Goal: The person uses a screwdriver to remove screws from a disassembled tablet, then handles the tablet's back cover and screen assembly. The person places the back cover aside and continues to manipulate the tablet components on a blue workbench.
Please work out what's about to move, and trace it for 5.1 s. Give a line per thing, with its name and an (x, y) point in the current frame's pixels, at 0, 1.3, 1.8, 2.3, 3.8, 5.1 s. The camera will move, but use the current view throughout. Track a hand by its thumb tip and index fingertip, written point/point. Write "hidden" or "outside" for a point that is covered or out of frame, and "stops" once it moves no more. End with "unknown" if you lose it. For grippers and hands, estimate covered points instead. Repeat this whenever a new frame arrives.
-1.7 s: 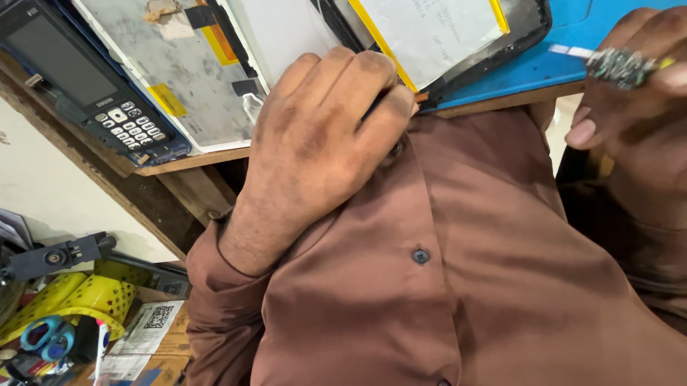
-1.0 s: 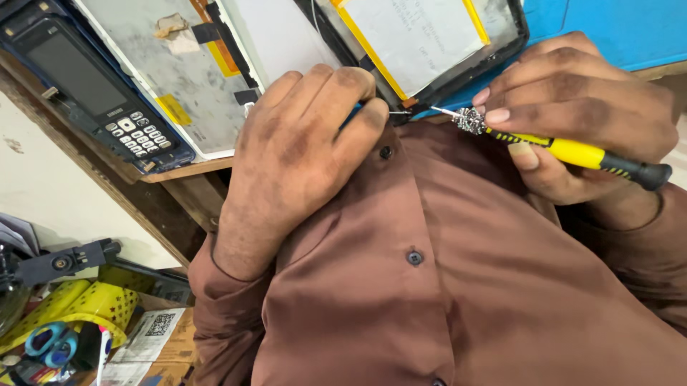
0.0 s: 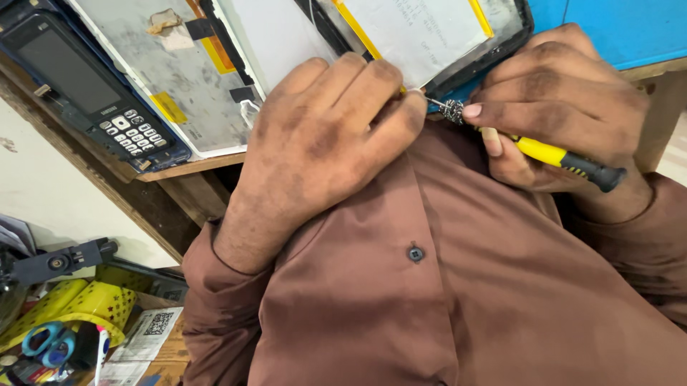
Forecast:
yellow and black screwdriver: (526, 145) (535, 147) outside outside (637, 10) (554, 41)
opened black tablet with circuit board and battery: (410, 21) outside outside outside (443, 74) (443, 74)
left hand: (387, 121)/(406, 96) (383, 128)/(365, 135) (366, 142)/(351, 146) (371, 141)/(353, 143) (407, 143)/(403, 120) (434, 98)/(453, 71)
right hand: (474, 118)/(469, 116) (495, 127)/(488, 109) outside outside outside/(580, 2) (631, 58)/(551, 35)

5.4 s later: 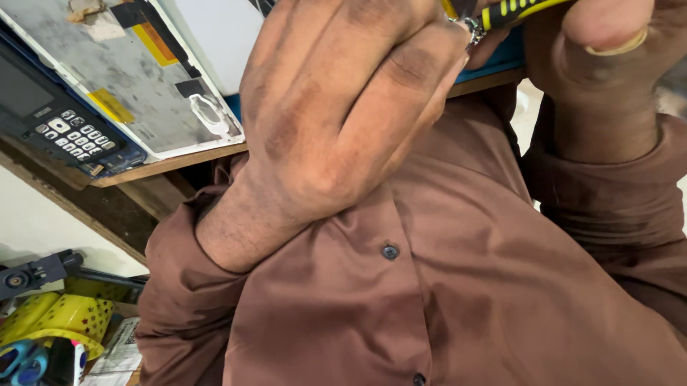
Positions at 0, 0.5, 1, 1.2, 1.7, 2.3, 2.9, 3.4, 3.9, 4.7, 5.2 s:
yellow and black screwdriver: (526, 6) (515, 6) (501, 9) (495, 6) outside (588, 2) outside (584, 5) (574, 4) (563, 2) (585, 7)
left hand: (409, 53)/(445, 26) (404, 47)/(443, 14) (413, 28)/(399, 21) (400, 17)/(349, 11) (379, 15)/(307, 14) (378, 22)/(331, 4) (376, 17)/(339, 10) (385, 23)/(347, 4) (384, 22)/(349, 9) (383, 10)/(359, 6) (371, 9)/(341, 10)
right hand: (658, 2)/outside outside outside/(522, 6) outside/(529, 6) outside/(554, 1) (571, 18)/(512, 23) (635, 1)/(552, 9) (565, 18)/(517, 20) (602, 13)/(543, 17) (591, 18)/(544, 21) (562, 24)/(531, 20)

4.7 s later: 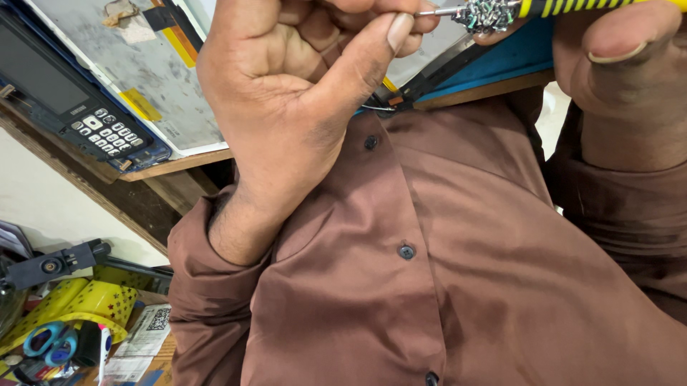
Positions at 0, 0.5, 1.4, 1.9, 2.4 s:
yellow and black screwdriver: (585, 3) (607, 8) (589, 42) (618, 54) (622, 73)
left hand: (393, 15)/(368, 12) (381, 14)/(351, 16) (327, 14)/(327, 8) (352, 34)/(354, 9) (352, 33)/(353, 53)
right hand: (614, 19)/(565, 23) (581, 26)/(550, 22) (551, 57)/(541, 14) (544, 54)/(544, 11) (539, 59)/(554, 13)

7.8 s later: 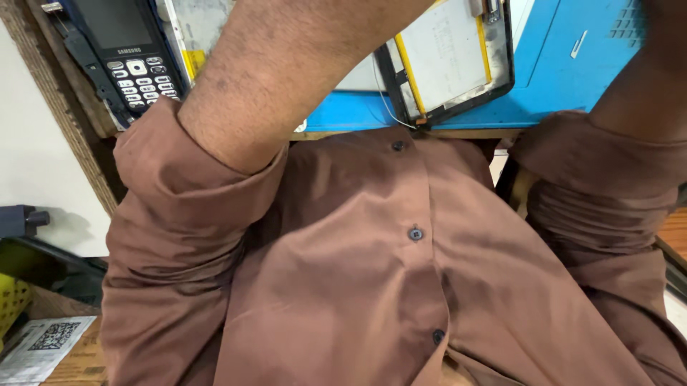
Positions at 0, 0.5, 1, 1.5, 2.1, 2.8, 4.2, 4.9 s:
opened black tablet with circuit board and battery: (442, 27) (442, 27) outside outside outside outside outside outside

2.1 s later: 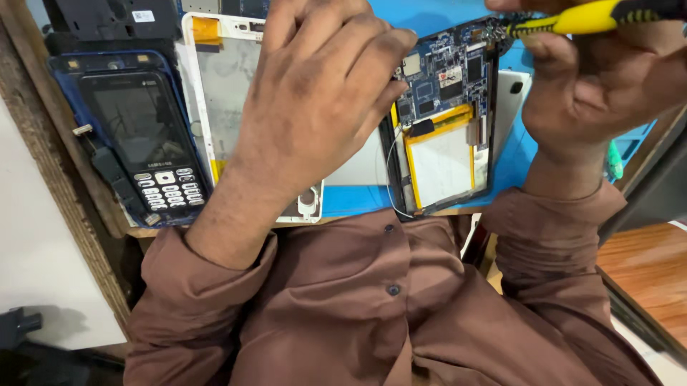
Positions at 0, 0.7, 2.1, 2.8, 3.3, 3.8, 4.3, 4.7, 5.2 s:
yellow and black screwdriver: (580, 18) (599, 36) (603, 26) (547, 54) (571, 37) (567, 41) (576, 34) stops
left hand: (388, 88)/(397, 47) (372, 81)/(386, 39) (375, 73)/(381, 58) (392, 94)/(388, 72) (386, 94)/(383, 72) (386, 91)/(380, 72) (387, 91)/(379, 71) (387, 91)/(378, 72) (391, 96)/(379, 71)
right hand: (549, 14)/outside (578, 20)/(577, 20) (597, 22)/(591, 31) (545, 29)/(574, 27) (556, 16)/(583, 19) (545, 24)/(578, 21) (558, 18)/(597, 17) (564, 9)/(624, 6) (562, 7)/(652, 1)

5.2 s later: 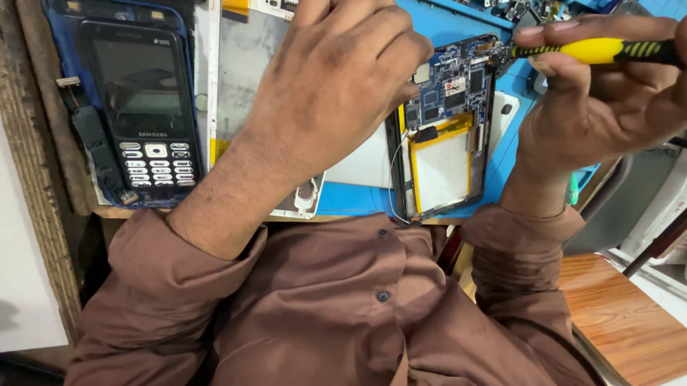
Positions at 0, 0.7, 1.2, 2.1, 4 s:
yellow and black screwdriver: (588, 50) (587, 53) (551, 61) (593, 40) (580, 51)
opened black tablet with circuit board and battery: (443, 125) (447, 125) (446, 125) (449, 116) (451, 114)
left hand: (410, 92)/(407, 64) (413, 92)/(412, 61) (409, 93)/(411, 61) (407, 90)/(413, 57) (443, 38)/(441, 22)
right hand: (575, 30)/(655, 30) (574, 27)/outside (540, 43)/(680, 40) (560, 39)/(620, 10) (565, 51)/(556, 65)

